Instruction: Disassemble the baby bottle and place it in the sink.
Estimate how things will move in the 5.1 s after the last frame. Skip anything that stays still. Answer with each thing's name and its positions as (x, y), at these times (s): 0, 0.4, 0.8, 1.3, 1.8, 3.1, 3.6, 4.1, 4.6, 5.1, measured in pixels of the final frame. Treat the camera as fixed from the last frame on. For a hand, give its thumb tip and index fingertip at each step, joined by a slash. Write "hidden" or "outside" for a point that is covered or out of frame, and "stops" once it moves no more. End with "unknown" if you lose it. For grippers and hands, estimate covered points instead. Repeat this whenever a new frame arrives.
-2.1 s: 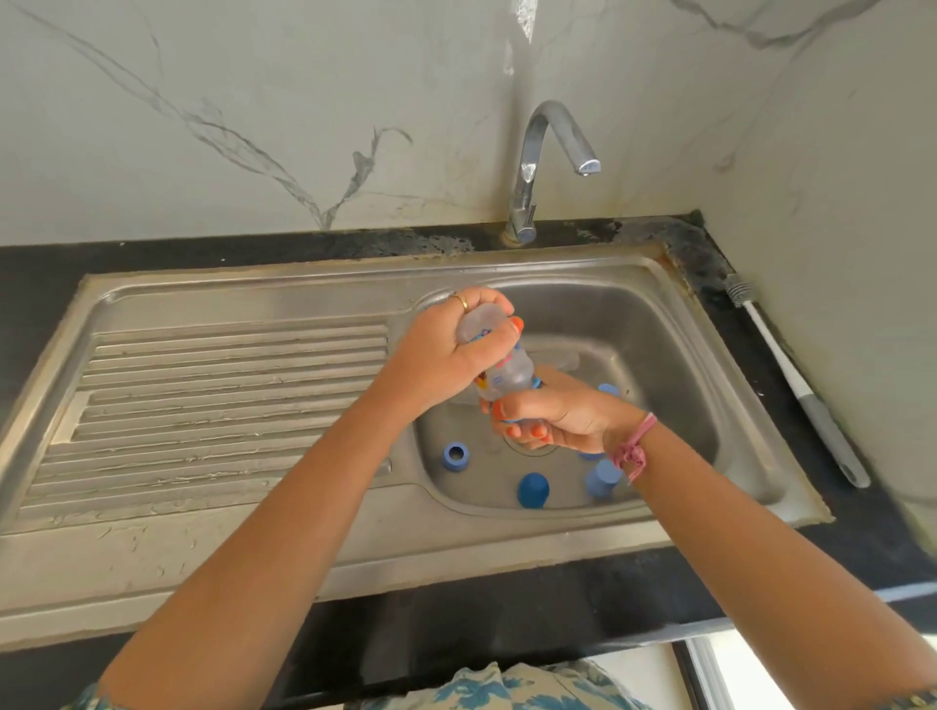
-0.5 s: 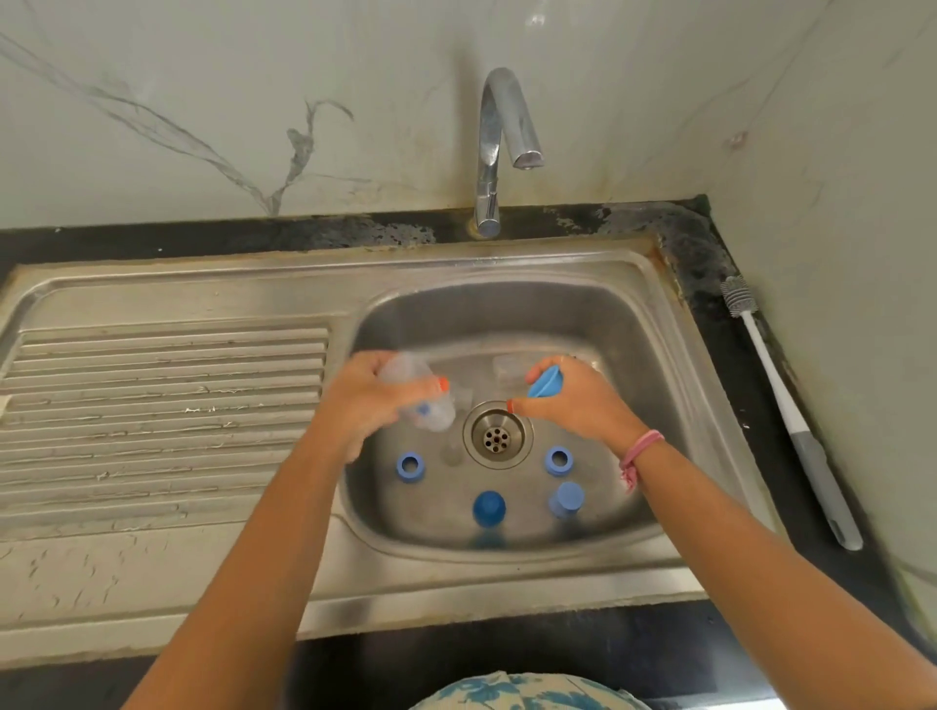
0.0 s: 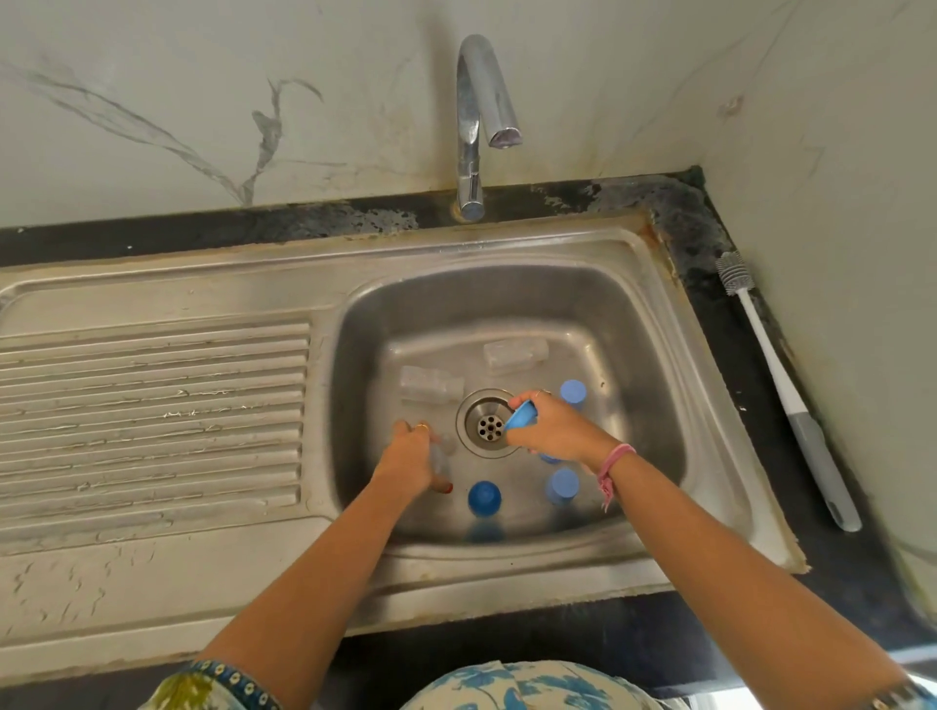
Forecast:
blue bottle screw ring: (520, 419) (508, 424) (497, 426) (453, 410) (446, 436) (447, 421) (466, 405) (484, 423) (483, 418) (451, 405)
clear silicone bottle nipple: hidden hidden hidden (461, 412) (455, 441) (452, 429) (468, 417) (460, 410) (454, 404) (448, 399)
left hand: (453, 495)/(432, 443) (460, 491)/(429, 438) (474, 480)/(436, 400) (434, 406)/(462, 398) (452, 443)/(468, 418) (454, 442)/(459, 406) (459, 425)/(472, 403) (476, 429)/(469, 383) (469, 411)/(473, 365) (438, 382)/(461, 381)
right hand: (503, 436)/(508, 408) (496, 445)/(497, 411) (495, 445)/(481, 418) (506, 413)/(484, 392) (460, 445)/(455, 417) (449, 420)/(448, 394) (481, 407)/(472, 376) (481, 422)/(460, 381) (472, 414)/(442, 406) (460, 402)/(426, 387)

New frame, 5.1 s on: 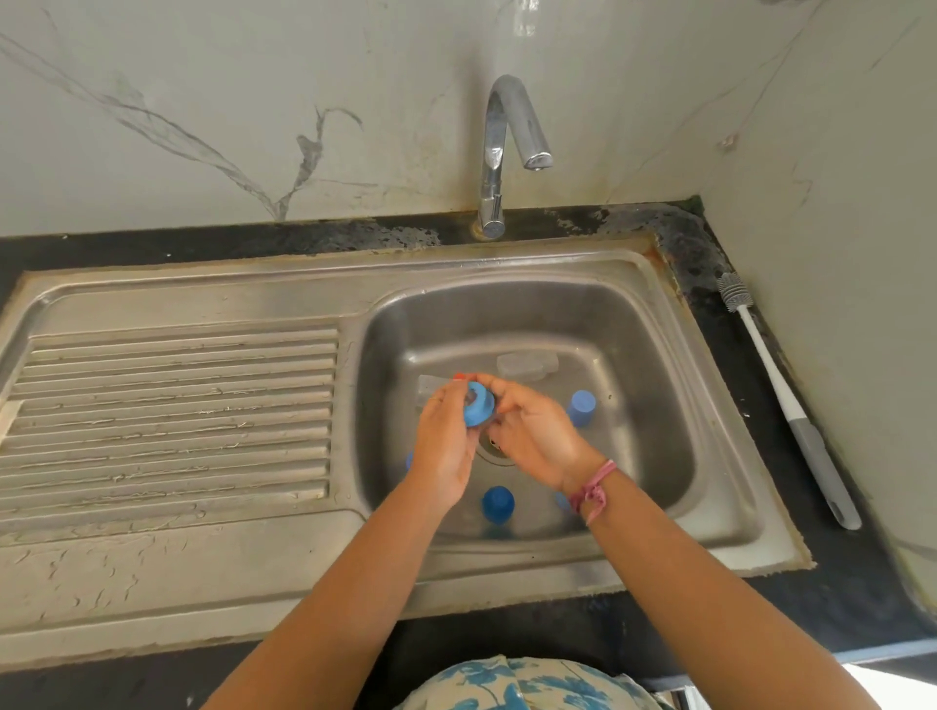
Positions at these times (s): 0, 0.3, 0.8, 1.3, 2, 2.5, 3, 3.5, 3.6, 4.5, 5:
blue bottle screw ring: (477, 404) (460, 395) (409, 395) (429, 449) (451, 507) (463, 510) stops
clear silicone bottle nipple: (474, 398) (470, 405) (489, 420) hidden hidden hidden hidden hidden hidden hidden hidden
left hand: (465, 382)/(486, 382) (442, 359)/(473, 374) (446, 399)/(441, 378) (469, 536)/(443, 517) (428, 517)/(427, 521) (420, 472)/(412, 473) (423, 450)/(439, 451) (445, 443)/(453, 421) (463, 442)/(473, 423) (499, 394)/(502, 375) (431, 404)/(441, 395)
right hand: (487, 400)/(454, 386) (471, 401)/(460, 378) (496, 428)/(493, 417) (480, 521)/(478, 517) (485, 516)/(474, 512) (509, 491)/(485, 480) (499, 474)/(482, 462) (566, 441)/(554, 433) (579, 439)/(569, 429) (598, 400)/(585, 388) (532, 433)/(524, 423)

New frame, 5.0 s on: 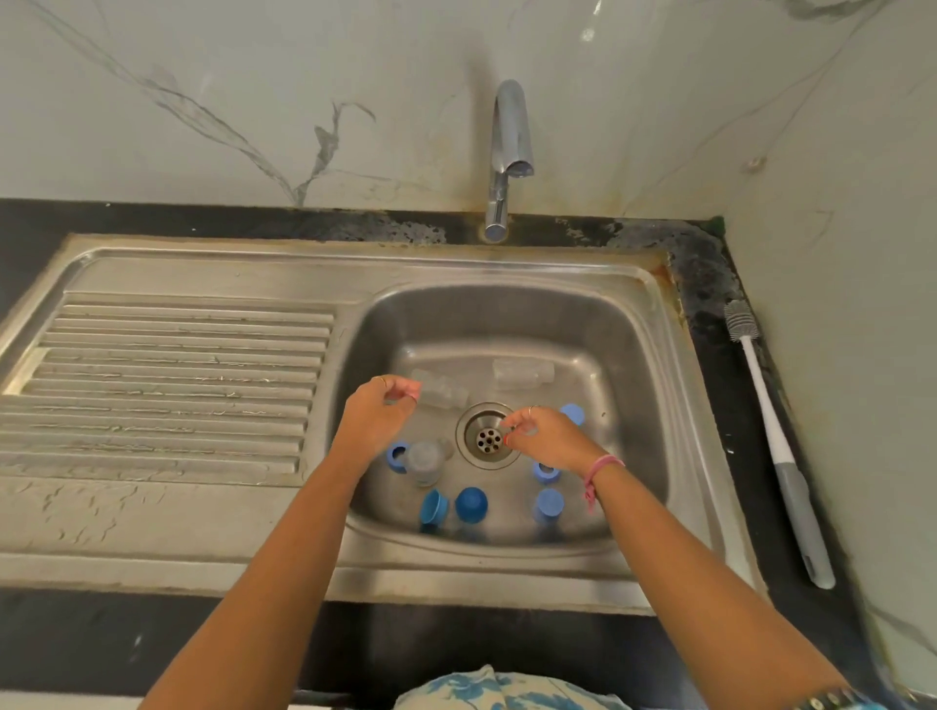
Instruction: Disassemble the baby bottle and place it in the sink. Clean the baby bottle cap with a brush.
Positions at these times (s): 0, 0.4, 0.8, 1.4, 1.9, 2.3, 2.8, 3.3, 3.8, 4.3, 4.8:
clear silicone bottle nipple: hidden hidden hidden hidden (474, 347) (510, 253) (504, 248) (495, 317) (505, 280) (505, 279) (502, 273)
white and grey bottle brush: (780, 447) (780, 447) (780, 447) (780, 447) (780, 447) (780, 447) (780, 447) (780, 447) (780, 447) (782, 450) (695, 370)
left hand: (408, 398)/(419, 390) (407, 383)/(415, 378) (408, 402)/(417, 393) (418, 390)/(424, 378) (474, 354)/(469, 333) (522, 258)/(513, 208) (524, 247)/(503, 202) (508, 302)/(505, 303) (518, 294)/(512, 271) (505, 271)/(511, 277) (510, 276)/(510, 277)
right hand: (507, 439)/(502, 429) (476, 450)/(473, 453) (464, 444)/(451, 425) (472, 401)/(469, 405) (492, 349)/(487, 319) (531, 329)/(522, 317) (544, 329)/(535, 316) (520, 353)/(515, 338) (533, 349)/(528, 331) (701, 369)/(730, 339) (679, 355)/(667, 330)

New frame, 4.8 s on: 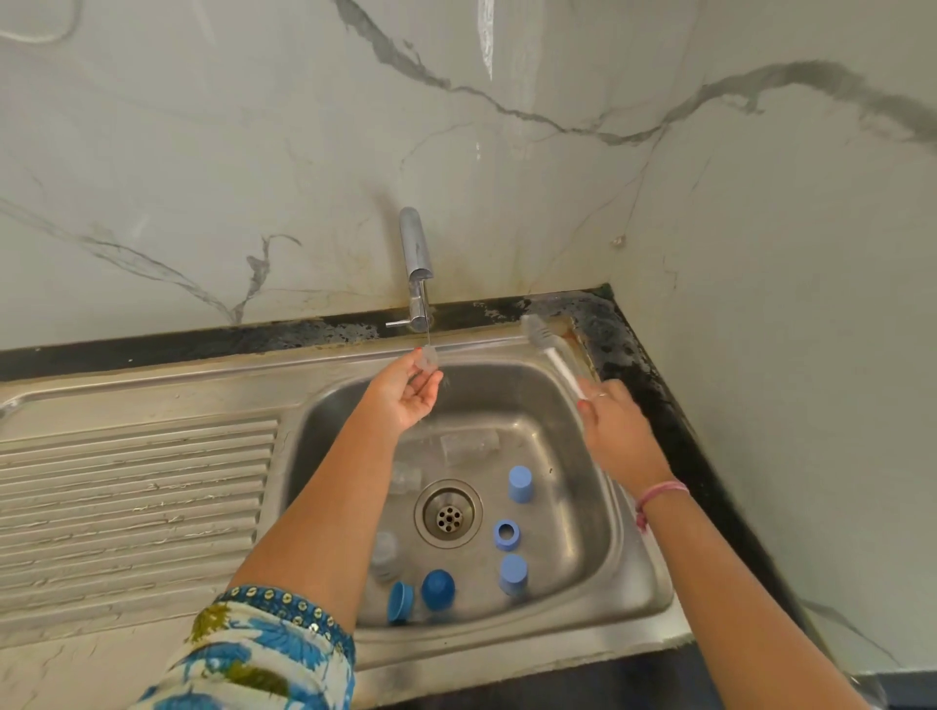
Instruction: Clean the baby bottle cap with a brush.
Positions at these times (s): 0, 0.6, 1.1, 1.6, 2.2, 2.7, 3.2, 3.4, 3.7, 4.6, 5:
clear silicone bottle nipple: (426, 359) (425, 346) (425, 344) (425, 342) hidden hidden (424, 355) (419, 345) (413, 331) (423, 343) (424, 352)
white and grey bottle brush: (605, 414) (549, 417) (526, 431) (503, 451) (510, 451) (518, 440) (502, 464) (504, 458) (515, 492) (497, 451) (503, 435)
left hand: (434, 359)/(434, 360) (429, 336)/(429, 347) (418, 361)/(428, 359) (431, 330)/(435, 336) (438, 314)/(441, 333) (443, 322)/(448, 342) (422, 328)/(426, 346) (424, 334)/(433, 348) (406, 307)/(422, 318) (423, 341)/(422, 332) (422, 346)/(431, 344)
right hand: (588, 403)/(576, 384) (512, 394)/(506, 387) (486, 406)/(484, 404) (466, 407)/(449, 411) (483, 421)/(472, 403) (492, 411)/(496, 422) (472, 416)/(477, 441) (476, 419)/(487, 455) (488, 442)/(491, 468) (475, 412)/(470, 382) (477, 397)/(469, 368)

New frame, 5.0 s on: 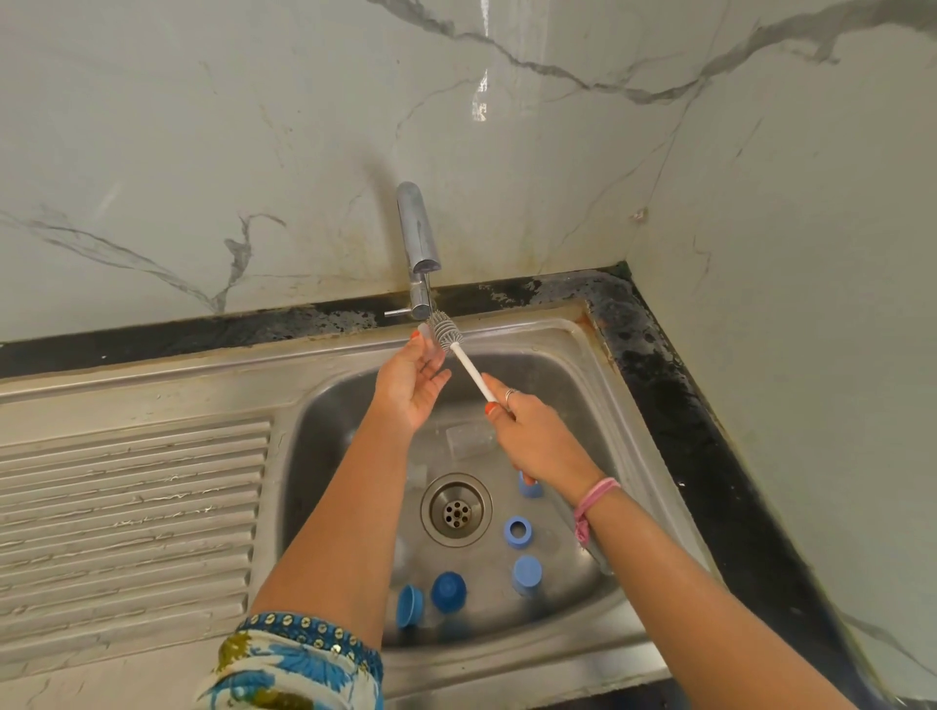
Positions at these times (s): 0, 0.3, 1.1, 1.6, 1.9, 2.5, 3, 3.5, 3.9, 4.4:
white and grey bottle brush: (521, 442) (510, 455) (515, 453) (529, 449) (516, 454) (518, 431) (511, 448) (499, 455) (503, 455) (529, 479)
left hand: (426, 338)/(436, 337) (413, 331)/(423, 328) (414, 320)/(427, 328) (437, 333)/(447, 331) (417, 332)/(426, 329) (417, 320)/(442, 337) (430, 335)/(429, 331) (423, 343)/(422, 330) (419, 339)/(423, 325) (419, 333)/(426, 321)
right hand: (491, 400)/(480, 365) (484, 416)/(474, 380) (489, 421)/(482, 383) (500, 416)/(493, 376) (490, 420)/(482, 381) (505, 411)/(506, 374) (493, 432)/(489, 384) (478, 429)/(473, 382) (483, 429)/(478, 381) (507, 443)/(501, 402)

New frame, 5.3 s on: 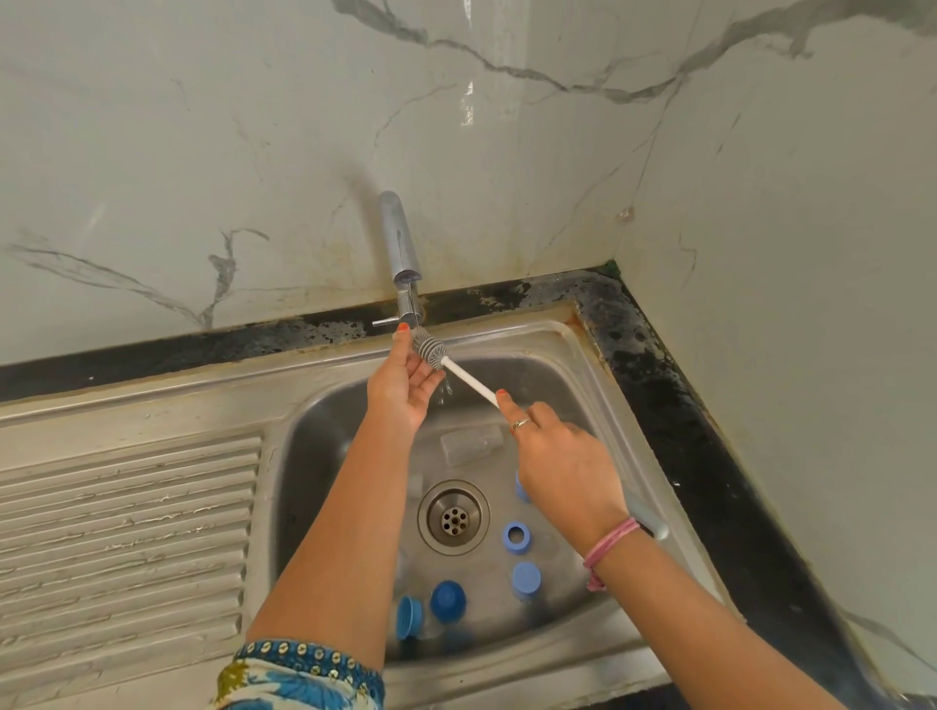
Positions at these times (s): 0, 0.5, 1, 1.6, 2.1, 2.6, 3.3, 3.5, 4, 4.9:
clear silicone bottle nipple: (416, 343) (418, 325) (411, 336) (410, 339) (418, 350) (425, 341) (416, 343) (403, 327) (445, 317) (400, 437)
white and grey bottle brush: (540, 435) (512, 463) (502, 489) (513, 476) (508, 491) (576, 468) (544, 470) (531, 467) (529, 461) (563, 482)
chrome faucet handle: (398, 319) (398, 319) (398, 319) (398, 319) (398, 319) (398, 319) (398, 319) (398, 319) (406, 301) (406, 325)
left hand: (416, 331)/(423, 342) (413, 324)/(428, 321) (415, 310)/(411, 325) (417, 321)/(424, 331) (400, 317)/(420, 342) (440, 355)/(443, 341) (432, 349)/(424, 336) (427, 329)/(422, 325) (463, 330)/(463, 321) (412, 444)/(397, 434)
right hand: (542, 449)/(511, 390) (490, 441)/(469, 417) (478, 449)/(453, 433) (489, 442)/(461, 432) (477, 468)/(450, 457) (545, 447)/(530, 441) (514, 453)/(504, 433) (507, 454)/(498, 438) (508, 449)/(498, 433) (541, 473)/(522, 454)

